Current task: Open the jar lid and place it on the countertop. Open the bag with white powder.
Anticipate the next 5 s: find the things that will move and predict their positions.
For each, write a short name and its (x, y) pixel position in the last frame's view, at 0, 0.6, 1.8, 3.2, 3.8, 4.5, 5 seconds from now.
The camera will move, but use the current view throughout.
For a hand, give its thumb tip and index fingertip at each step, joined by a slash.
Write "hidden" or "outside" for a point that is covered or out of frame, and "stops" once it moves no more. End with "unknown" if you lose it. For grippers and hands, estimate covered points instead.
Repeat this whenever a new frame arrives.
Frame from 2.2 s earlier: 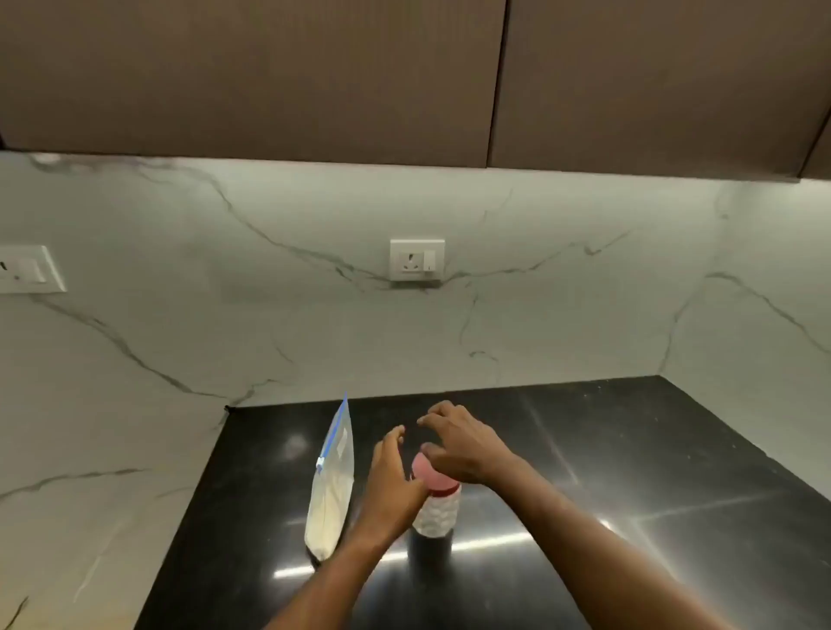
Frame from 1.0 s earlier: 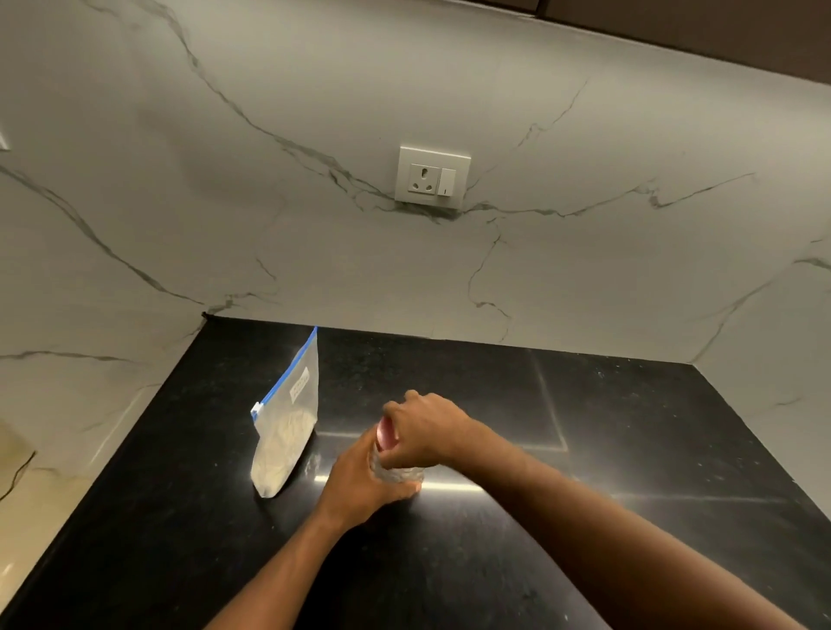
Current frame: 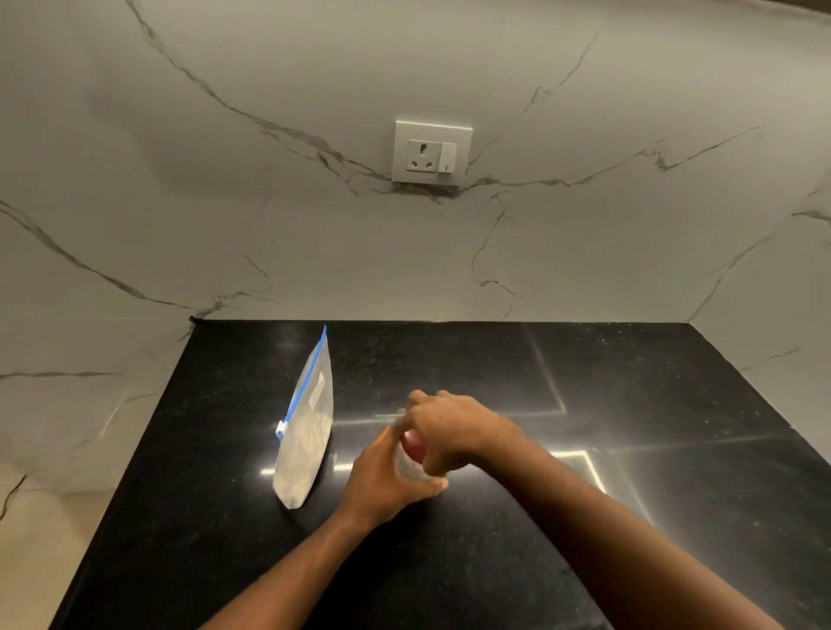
red jar lid: (414, 444) (424, 438) (479, 434) stops
left hand: (452, 487)/(425, 429) (447, 485)/(424, 427) (396, 477)/(385, 453) (260, 459)/(256, 437) (290, 404)/(297, 409) (299, 415)/(303, 418) (293, 422)/(299, 421)
right hand: (424, 462)/(393, 429) (443, 458)/(391, 434) (404, 430)/(410, 430) (339, 349)/(324, 345) (303, 390)/(306, 397) (305, 402)/(298, 407) (307, 405)/(296, 414)

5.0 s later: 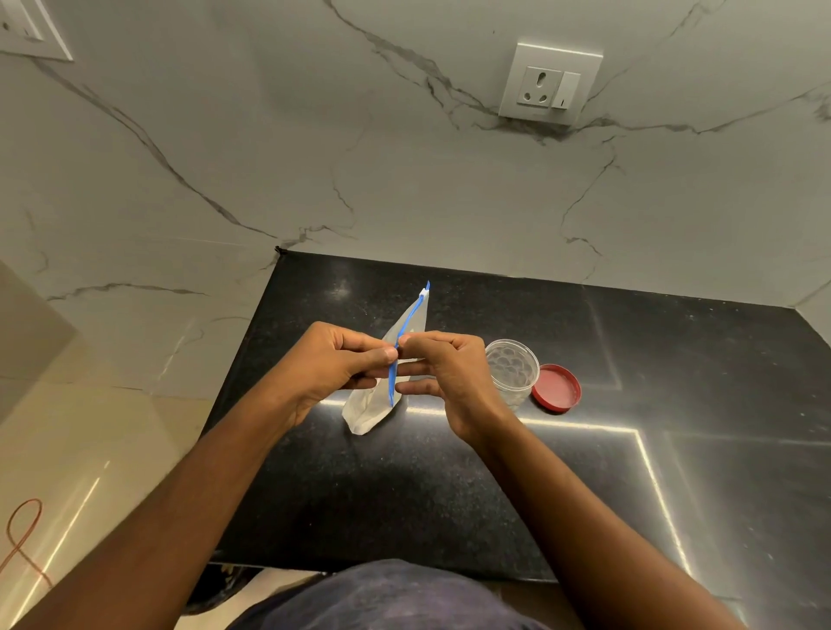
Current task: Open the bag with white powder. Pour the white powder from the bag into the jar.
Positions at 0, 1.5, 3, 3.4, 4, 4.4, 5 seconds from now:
clear zip bag with blue seal: (387, 370) (385, 368) (609, 350) (602, 354) (594, 352) (595, 350) (601, 356)
left hand: (391, 350)/(398, 351) (411, 294)/(418, 296) (543, 294)/(559, 281) (515, 306)/(533, 288) (501, 305)/(513, 291) (521, 322)/(539, 288) (564, 298)/(583, 291)
right hand: (405, 337)/(394, 344) (432, 340)/(435, 332) (705, 354)/(694, 348) (701, 340)/(678, 334) (673, 335)/(665, 327) (669, 337)/(658, 329) (675, 362)/(674, 358)

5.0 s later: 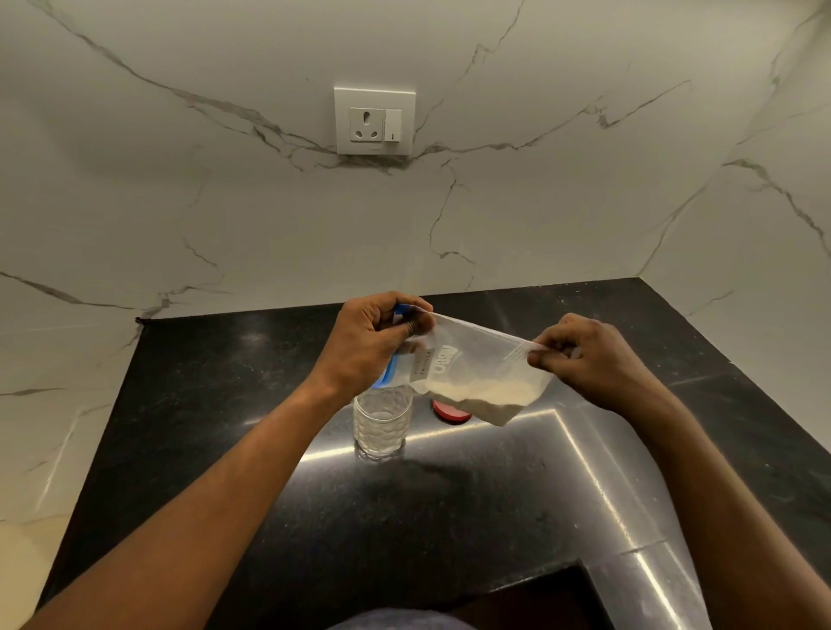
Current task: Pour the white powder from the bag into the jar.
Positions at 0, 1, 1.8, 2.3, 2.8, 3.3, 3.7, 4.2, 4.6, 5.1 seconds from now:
clear zip bag with blue seal: (467, 365) (475, 357) (436, 339) (409, 340) (405, 336) (402, 334) (396, 337) (393, 338) (388, 337) (398, 334)
left hand: (417, 320)/(430, 311) (452, 304)/(461, 293) (354, 321)/(345, 302) (323, 331)/(320, 314) (322, 338)/(319, 318) (330, 357)/(312, 338) (339, 364)/(345, 363) stops
right hand: (530, 354)/(528, 351) (498, 381)/(493, 379) (506, 325)/(494, 336) (480, 316)/(473, 337) (469, 310)/(465, 325) (471, 302)/(472, 321) (461, 308)/(466, 330) (451, 312)/(462, 333) (444, 312)/(458, 329) (462, 312)/(475, 334)

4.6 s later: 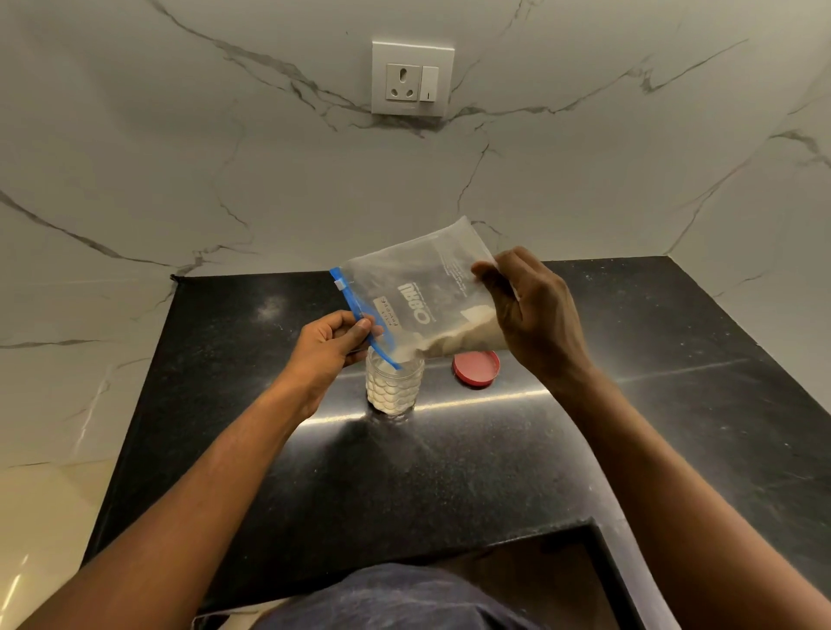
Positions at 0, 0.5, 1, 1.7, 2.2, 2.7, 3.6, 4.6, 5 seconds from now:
left hand: (364, 323)/(375, 322) (369, 322)/(377, 321) (370, 326)/(379, 326) (365, 336)/(370, 335) (360, 338)/(366, 336) (359, 339)/(364, 337) (359, 345)/(366, 340) stops
right hand: (480, 269)/(492, 288) (497, 271)/(508, 293) (495, 266)/(503, 286) (483, 266)/(494, 287) (468, 266)/(486, 288) (470, 263)/(486, 282) (451, 263)/(468, 277) (486, 310)/(512, 287) (487, 307)/(500, 306)

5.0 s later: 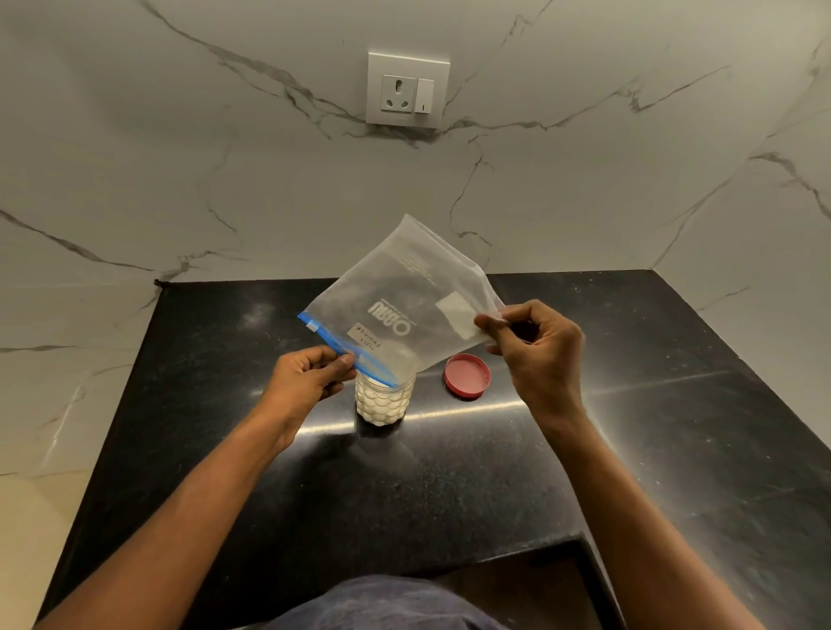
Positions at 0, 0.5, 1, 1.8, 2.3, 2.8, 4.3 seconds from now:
clear zip bag with blue seal: (403, 304) (405, 313) (405, 317) (412, 320) (401, 319) (392, 308) (422, 288)
left hand: (346, 361)/(354, 356) (346, 363)/(354, 359) (351, 362)/(358, 357) (356, 342)/(353, 330) (350, 352)/(348, 337) (355, 358)/(348, 345) (333, 240)/(340, 237)
right hand: (481, 320)/(493, 320) (443, 335)/(468, 293) (403, 240)/(397, 213) (420, 265)/(415, 240) (459, 294)/(463, 283) (444, 295)/(448, 296) (470, 330)/(462, 341)

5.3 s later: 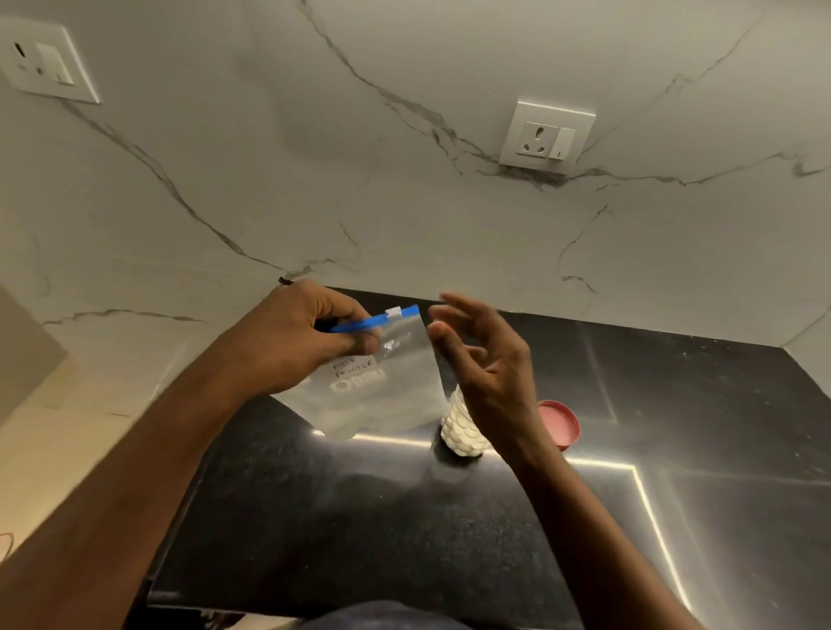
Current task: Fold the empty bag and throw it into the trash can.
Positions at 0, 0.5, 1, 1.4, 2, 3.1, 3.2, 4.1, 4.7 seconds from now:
clear zip bag with blue seal: (373, 378) (364, 421) (392, 407) (402, 392) (386, 381) (399, 391) (401, 389) (342, 415) (112, 570)
left hand: (378, 344)/(380, 336) (389, 349)/(392, 347) (344, 339)/(353, 335) (329, 323)/(344, 318) (356, 397)/(350, 353) (368, 391)/(368, 378) (377, 399)/(374, 386) (330, 412)/(323, 392) outside/(24, 582)
right hand: (435, 330)/(440, 300) (391, 360)/(386, 350) (451, 326)/(444, 328) (464, 309)/(455, 314) (419, 386)/(411, 357) (396, 389)/(412, 372) (399, 387)/(422, 370) (354, 433)/(350, 421) (123, 586)/(143, 582)

